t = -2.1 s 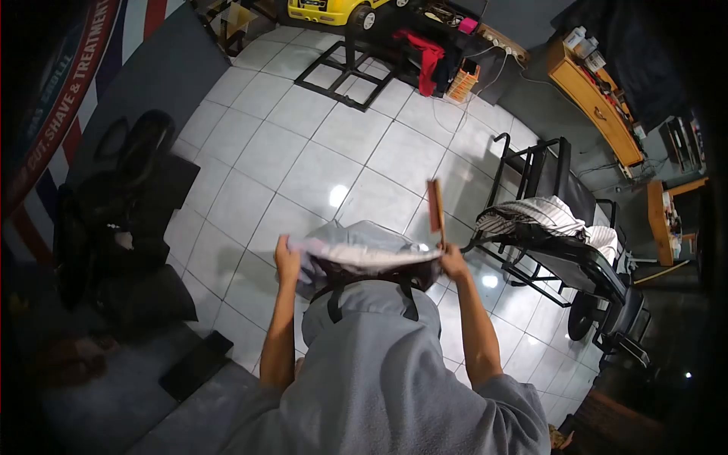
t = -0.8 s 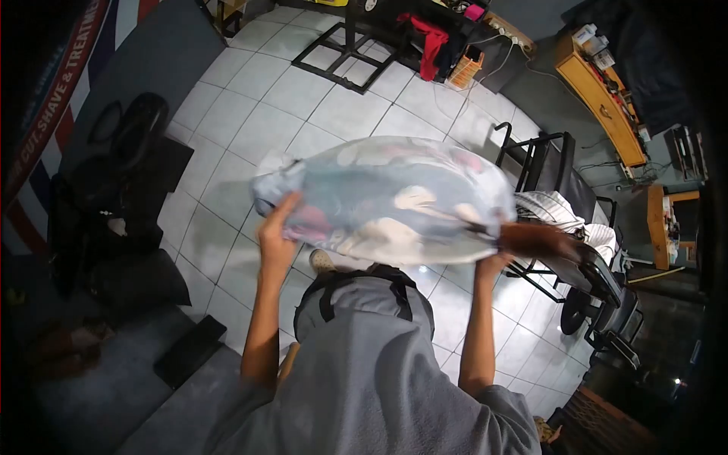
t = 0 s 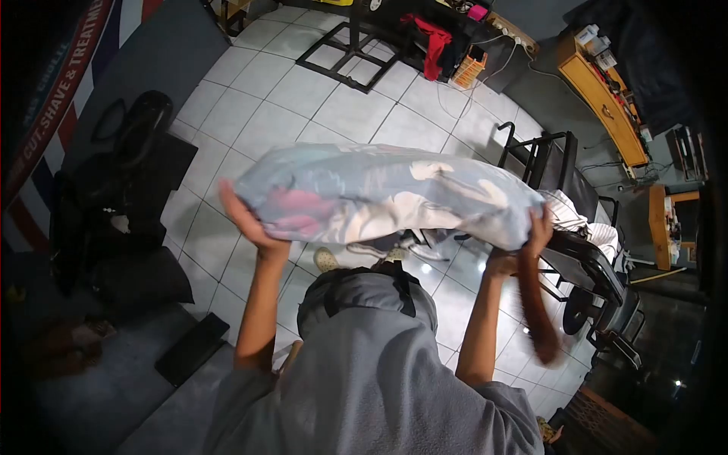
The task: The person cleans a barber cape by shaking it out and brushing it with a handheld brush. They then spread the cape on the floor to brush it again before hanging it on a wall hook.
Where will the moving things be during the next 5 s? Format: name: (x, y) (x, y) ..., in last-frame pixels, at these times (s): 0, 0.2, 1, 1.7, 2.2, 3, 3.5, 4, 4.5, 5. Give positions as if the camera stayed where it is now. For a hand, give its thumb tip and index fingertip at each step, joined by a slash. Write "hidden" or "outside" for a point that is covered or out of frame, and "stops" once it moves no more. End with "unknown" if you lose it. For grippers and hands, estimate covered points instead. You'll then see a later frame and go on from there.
colorful printed barber cape: (381, 196) (370, 202) (389, 227) (400, 239) (383, 236) (380, 234) (372, 206) (389, 235) (421, 235) (384, 206)
wooden hand brush: (537, 309) (416, 234) (525, 162) (489, 193) (481, 216) (448, 202) (467, 190) (495, 177) (507, 175) (416, 198)
left hand: (278, 190)/(250, 166) (304, 257)/(307, 252) (368, 227)/(361, 222) (371, 216)/(372, 217) (389, 202)/(383, 188) (369, 200)/(365, 197) (402, 251)/(404, 187) (368, 236)/(365, 216) (394, 237)/(387, 237) (383, 211)/(380, 222)
right hand: (508, 220)/(521, 206) (445, 263)/(441, 249) (452, 223)/(448, 211) (450, 258)/(447, 238) (430, 267)/(423, 258) (428, 251)/(426, 237) (401, 237)/(411, 222) (438, 256)/(434, 259) (495, 221)/(508, 208) (411, 251)/(414, 253)

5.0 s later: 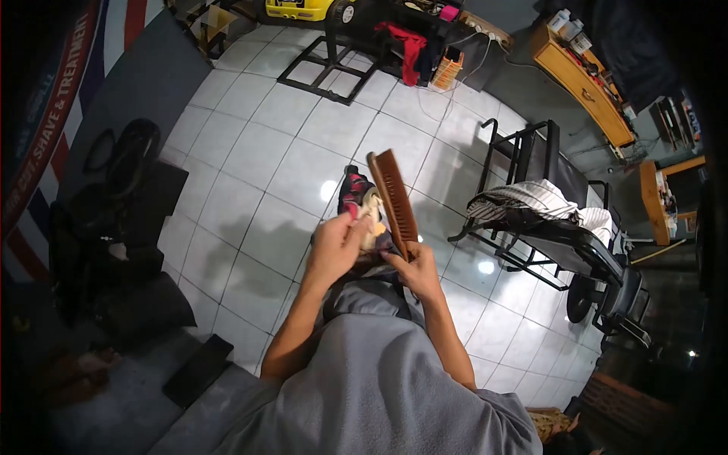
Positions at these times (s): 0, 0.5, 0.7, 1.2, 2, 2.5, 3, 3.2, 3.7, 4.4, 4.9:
colorful printed barber cape: (362, 214) (377, 219) (372, 225) (346, 249) (381, 247) (363, 241) (367, 244) (371, 250) (351, 266) (354, 273) (358, 212)
wooden hand brush: (394, 202) (511, 184) (502, 213) (426, 215) (499, 206) (460, 206) (459, 201) (473, 202) (414, 264) (445, 260) (575, 174)
left hand: (360, 218)/(359, 230) (293, 195)/(313, 194) (325, 194)/(346, 199) (330, 219)/(319, 202) (374, 284)/(375, 269) (304, 215)/(300, 211) (302, 219)/(300, 213) (305, 232)/(303, 224) (301, 285)/(297, 282) (278, 304)/(277, 295) (231, 189)/(232, 172)
right hand: (393, 255)/(397, 257) (480, 213)/(488, 206) (439, 224)/(435, 220) (392, 262)/(390, 260) (445, 251)/(442, 244) (445, 237)/(451, 234) (445, 236)/(449, 236) (447, 239)/(450, 236) (426, 305)/(433, 287) (442, 291)/(444, 288) (534, 183)/(535, 176)

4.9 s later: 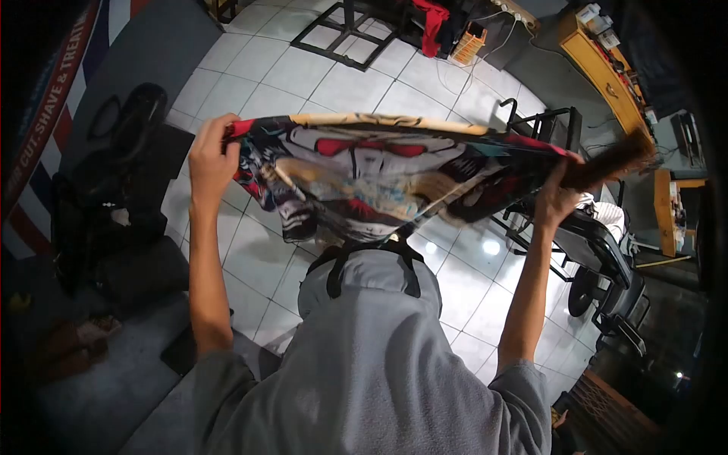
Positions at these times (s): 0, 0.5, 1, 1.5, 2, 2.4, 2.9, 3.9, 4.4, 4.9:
colorful printed barber cape: (375, 173) (388, 206) (370, 244) (376, 191) (358, 147) (224, 171) (172, 233) (78, 242) (68, 285) (55, 295)
wooden hand brush: (605, 163) (494, 242) (458, 253) (556, 125) (552, 46) outside (169, 64) (58, 214) (57, 274) (55, 300)
left hand: (235, 144)/(237, 125) (293, 271)/(293, 259) (286, 286)/(288, 278) (221, 167)/(224, 155) (196, 184)/(203, 182) (138, 253)/(143, 244) (175, 306)/(159, 290) (86, 269)/(88, 271) (72, 297)/(72, 299) (59, 311)/(54, 310)
right hand: (562, 164)/(563, 157) (480, 265)/(482, 261) (465, 284)/(472, 286) (522, 172)/(525, 162) (520, 88)/(521, 88) (384, 31)/(390, 28) (182, 108)/(184, 104) (67, 216)/(67, 219) (59, 270)/(62, 277) (53, 284)/(56, 293)

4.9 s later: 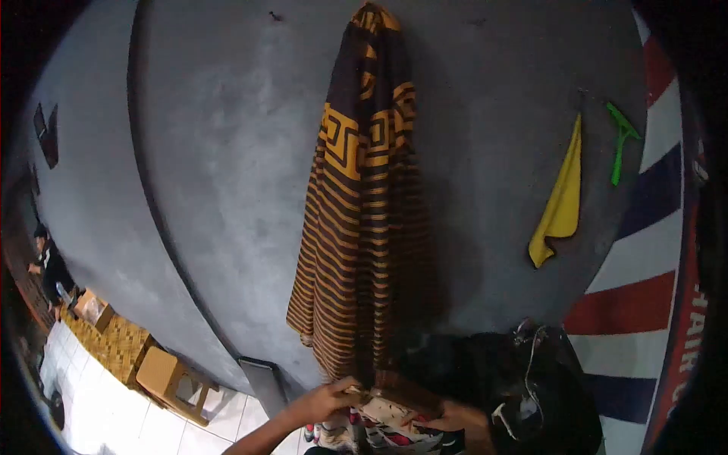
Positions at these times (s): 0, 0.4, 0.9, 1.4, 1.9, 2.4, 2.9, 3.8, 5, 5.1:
colorful printed barber cape: (384, 425) (373, 375) (376, 197) (374, 185) (376, 184) (374, 205) (366, 225) (368, 255) (365, 271) (365, 276)
wooden hand brush: (407, 394) (438, 306) outside outside outside (365, 4) (347, 53) (324, 183) (345, 315) (350, 329)
left hand: (347, 410)/(366, 399) (350, 337)/(366, 319) (321, 53)/(347, 27) (331, 13)/outside (359, 7)/(347, 10) (376, 43)/(352, 38) (365, 115)/(332, 82) (360, 259)/(314, 197) (346, 344)/(322, 314) (346, 354)/(323, 324)
right hand: (417, 429)/(406, 413) (428, 346)/(423, 326) (421, 42)/(424, 23) (405, 13)/(418, 7) (384, 3)/(410, 5) (395, 53)/(402, 48) (382, 103)/(386, 93) (387, 215)/(387, 178) (382, 333)/(386, 304) (382, 350)/(384, 327)

